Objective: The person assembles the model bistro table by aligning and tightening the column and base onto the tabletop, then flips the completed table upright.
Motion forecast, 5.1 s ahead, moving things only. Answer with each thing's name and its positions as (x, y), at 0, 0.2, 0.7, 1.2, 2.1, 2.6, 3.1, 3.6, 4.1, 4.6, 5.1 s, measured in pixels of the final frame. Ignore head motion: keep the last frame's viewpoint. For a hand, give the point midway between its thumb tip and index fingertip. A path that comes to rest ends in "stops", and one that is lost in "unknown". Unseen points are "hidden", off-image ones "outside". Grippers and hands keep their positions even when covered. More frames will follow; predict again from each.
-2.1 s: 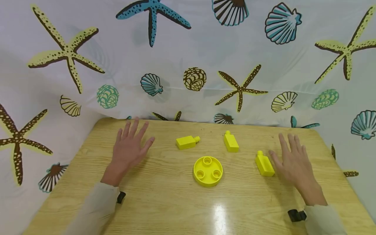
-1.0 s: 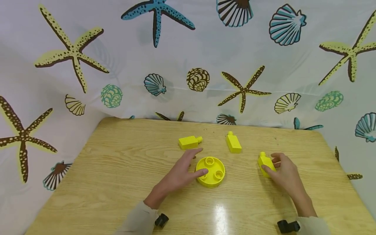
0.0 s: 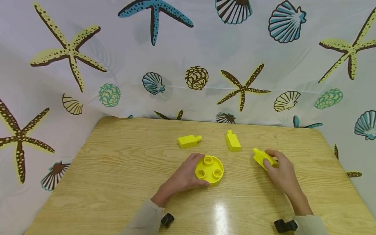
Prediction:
round yellow tabletop with three sockets: (209, 170) (204, 170) (196, 168) stops
yellow rectangular table leg: (264, 159) (261, 156) (251, 154) (242, 151) (225, 152) (216, 159) (212, 162) (211, 163) (210, 165) (209, 167) (208, 167)
left hand: (196, 164) (191, 164) (185, 162) stops
right hand: (247, 151) (245, 149) (240, 144) (231, 144) (217, 145) (208, 150) (203, 153) (200, 156) (199, 157) stops

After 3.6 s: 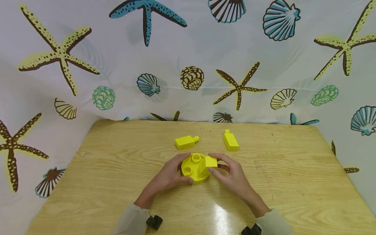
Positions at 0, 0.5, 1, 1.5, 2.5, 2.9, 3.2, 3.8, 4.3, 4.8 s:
yellow rectangular table leg: (209, 164) (208, 166) (207, 168) (206, 168) (203, 168) (201, 167) (202, 166) stops
right hand: (197, 157) (197, 158) (198, 159) (199, 160) (190, 161) (192, 159) (191, 159) (188, 157) (190, 156) (191, 155)

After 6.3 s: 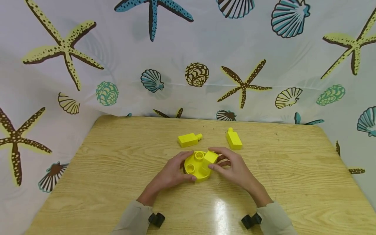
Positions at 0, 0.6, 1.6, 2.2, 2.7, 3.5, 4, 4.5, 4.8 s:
left hand: (185, 159) (185, 159) (185, 159) (185, 158) (185, 159) (185, 160) (185, 159) (186, 158) (197, 159)
right hand: (197, 154) (201, 154) (200, 160) (200, 159) (200, 159) (199, 159) (199, 159) (206, 151) (217, 139)

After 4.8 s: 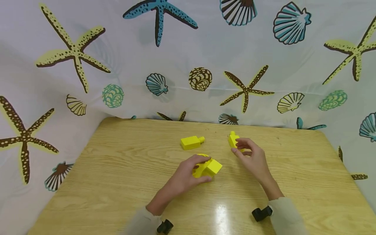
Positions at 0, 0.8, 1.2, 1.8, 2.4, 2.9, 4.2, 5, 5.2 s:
round yellow tabletop with three sockets: (201, 168) (204, 165) (205, 163) (204, 163) (210, 164) stops
yellow rectangular table leg: (212, 168) (211, 168) (206, 169) (202, 166) (200, 163) stops
yellow rectangular table leg: (234, 142) (237, 142) (239, 144) (239, 147) (238, 145) (237, 152) (225, 160) (224, 163) (223, 164)
left hand: (199, 162) (202, 162) (196, 160) (195, 161) (190, 156) stops
right hand: (220, 142) (224, 140) (227, 139) (228, 140) (228, 142) (225, 144) (213, 154) (211, 156) (210, 157)

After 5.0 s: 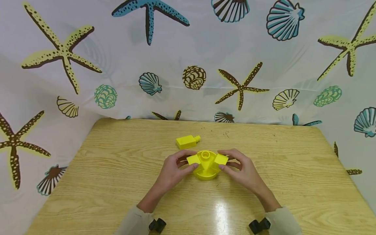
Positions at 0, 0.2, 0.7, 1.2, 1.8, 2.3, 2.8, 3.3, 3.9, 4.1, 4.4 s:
right hand: (207, 155) (206, 156) (209, 156) (209, 157) (203, 158) (201, 158) (202, 156) (203, 155) (199, 152) stops

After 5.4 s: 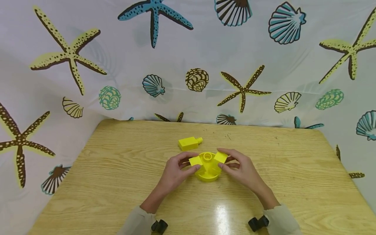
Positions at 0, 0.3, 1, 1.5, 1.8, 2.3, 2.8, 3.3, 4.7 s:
round yellow tabletop with three sockets: (208, 167) (208, 167) (208, 167) (208, 167) (208, 167) (208, 167) (208, 167) (210, 167) (198, 167)
yellow rectangular table leg: (197, 163) (197, 164) (198, 164) (197, 164) (197, 164) (198, 163) (197, 163) (194, 160) (187, 154)
yellow rectangular table leg: (219, 161) (220, 161) (220, 163) (220, 165) (220, 165) (220, 165) (220, 165) (221, 165) (198, 173)
left hand: (188, 157) (188, 157) (188, 157) (188, 157) (188, 157) (188, 157) (189, 157) (209, 159) (193, 167)
right hand: (206, 153) (207, 155) (211, 158) (208, 161) (208, 161) (208, 161) (208, 160) (220, 149) (188, 139)

